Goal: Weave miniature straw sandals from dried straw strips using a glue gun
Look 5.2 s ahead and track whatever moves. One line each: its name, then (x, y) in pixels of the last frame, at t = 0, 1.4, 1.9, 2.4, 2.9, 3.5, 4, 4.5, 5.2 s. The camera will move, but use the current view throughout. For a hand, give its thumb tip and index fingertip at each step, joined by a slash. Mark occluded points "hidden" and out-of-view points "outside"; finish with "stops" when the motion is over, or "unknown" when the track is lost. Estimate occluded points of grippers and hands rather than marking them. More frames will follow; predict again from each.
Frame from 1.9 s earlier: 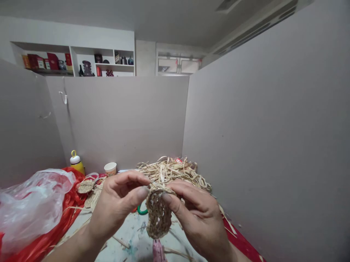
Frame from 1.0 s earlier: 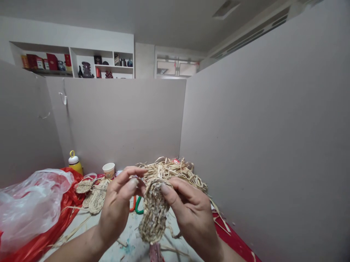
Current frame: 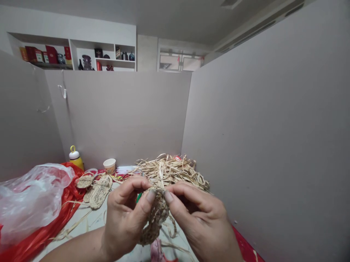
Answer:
braided straw sandal sole with loose tail: (155, 215) (158, 219) (155, 218) (160, 226) (159, 218) (145, 191) (158, 199) (160, 197) (157, 200)
left hand: (153, 190)/(153, 191) (154, 198)/(156, 197) (150, 192)/(150, 192) (157, 204)/(159, 202) (150, 189)/(152, 190) (135, 170)/(143, 173) (154, 175)/(154, 180) (166, 189)/(165, 181) (163, 181)/(164, 180)
right hand: (166, 191)/(163, 206) (167, 198)/(151, 193) (199, 193)/(178, 184) (172, 205)/(165, 213) (191, 185)/(164, 189) (150, 192)/(154, 201) (161, 196)/(172, 207) (165, 198)/(170, 205) (171, 189)/(167, 192)

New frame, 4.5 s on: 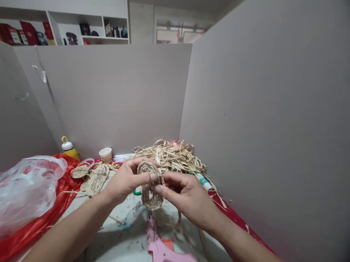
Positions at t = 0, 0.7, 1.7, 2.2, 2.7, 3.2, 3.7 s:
braided straw sandal sole with loose tail: (151, 186) (148, 189) (130, 189) (128, 198) (133, 210) (135, 213) (136, 215)
pink hot glue gun: (160, 247) (160, 247) (162, 247) (190, 212) (175, 216) stops
left hand: (158, 177)/(157, 169) (155, 168)/(156, 168) (130, 184)/(125, 180) (131, 190)/(129, 188) (138, 198)/(137, 196) (140, 201)/(140, 199) (141, 202)/(143, 198)
right hand: (157, 186)/(162, 193) (163, 176)/(160, 180) (185, 260)/(166, 242) (173, 213)/(166, 200) (161, 221)/(158, 222) (162, 219)/(158, 219) (161, 218)/(156, 215)

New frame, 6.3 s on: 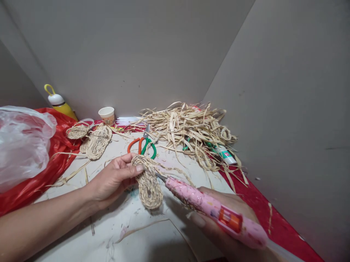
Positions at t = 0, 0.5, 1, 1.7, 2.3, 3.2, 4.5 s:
braided straw sandal sole with loose tail: (148, 183) (133, 168) (122, 185) (123, 197) (127, 197) (138, 188) (137, 185)
pink hot glue gun: (215, 211) (159, 238) (148, 236) stops
left hand: (147, 169)/(145, 166) (133, 151)/(126, 154) (129, 166)/(129, 165) (131, 175)/(132, 171) (132, 173)/(134, 169) (129, 166)/(134, 148) (132, 177)/(135, 160)
right hand: (191, 212)/(173, 194) (164, 227)/(182, 238) (187, 219)/(179, 214) (156, 185)/(145, 185) (154, 182)/(142, 183) (154, 183)/(141, 168) (149, 188)/(146, 171)

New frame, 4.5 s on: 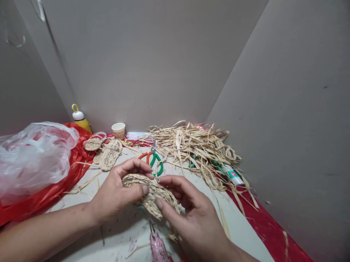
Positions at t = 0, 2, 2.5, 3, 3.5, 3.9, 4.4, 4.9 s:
braided straw sandal sole with loose tail: (151, 195) (143, 179) (148, 184) (149, 185) (149, 185) (149, 183) (138, 168) (129, 169)
pink hot glue gun: (159, 250) (225, 229) (211, 223) (211, 221) (213, 224) (214, 225) (180, 236) (130, 251)
left hand: (147, 187)/(150, 173) (149, 177)/(142, 183) (156, 182)/(150, 186) (155, 182)/(148, 188) (155, 182)/(144, 188) (154, 182)/(141, 189) (142, 164)/(128, 174) (133, 164)/(131, 169)
right hand: (161, 199)/(159, 183) (196, 230)/(190, 232) (189, 223)/(179, 210) (189, 220)/(179, 208) (190, 221)/(179, 202) (189, 222)/(180, 212) unknown

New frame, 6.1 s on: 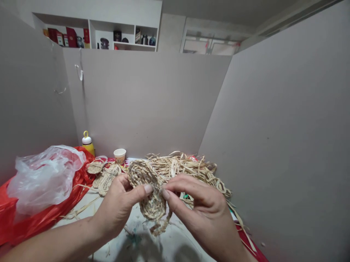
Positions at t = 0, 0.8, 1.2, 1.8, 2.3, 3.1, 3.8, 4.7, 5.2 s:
braided straw sandal sole with loose tail: (148, 190) (149, 194) (147, 193) (147, 190) (142, 177) (160, 198) (168, 211) (161, 210) (164, 221)
left hand: (154, 186)/(154, 185) (153, 190)/(151, 195) (153, 189)/(153, 187) (152, 185)/(152, 183) (146, 176)/(143, 178) (160, 203)/(159, 200) (152, 185)/(148, 190) (172, 216)/(169, 222) (165, 234)/(161, 227)
right hand: (166, 190)/(163, 202) (161, 188)/(163, 194) (157, 188)/(161, 187) (168, 177)/(161, 182) (191, 178)/(190, 182) (170, 214)/(166, 200) (174, 229)/(173, 229) (174, 231)/(165, 210) (184, 224)/(179, 216)

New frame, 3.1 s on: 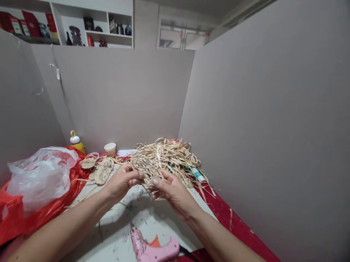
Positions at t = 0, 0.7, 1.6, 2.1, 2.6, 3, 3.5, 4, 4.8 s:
braided straw sandal sole with loose tail: (147, 171) (152, 178) (148, 180) (150, 184) (156, 183) (156, 184) (159, 183) (162, 177) (154, 202)
left hand: (146, 174)/(146, 172) (139, 163)/(137, 168) (155, 180)/(154, 186) (151, 191)/(148, 188) (149, 185)/(148, 189) (150, 187)/(148, 191) (149, 183)/(148, 191) (138, 167)/(134, 176) (152, 193)/(145, 162)
right hand: (153, 179)/(152, 172) (157, 187)/(157, 189) (159, 193)/(152, 180) (163, 183)/(160, 180) (161, 183)/(163, 187) (159, 184)/(162, 189) (164, 182)/(165, 184) (168, 177)/(169, 178) (150, 199)/(149, 204)

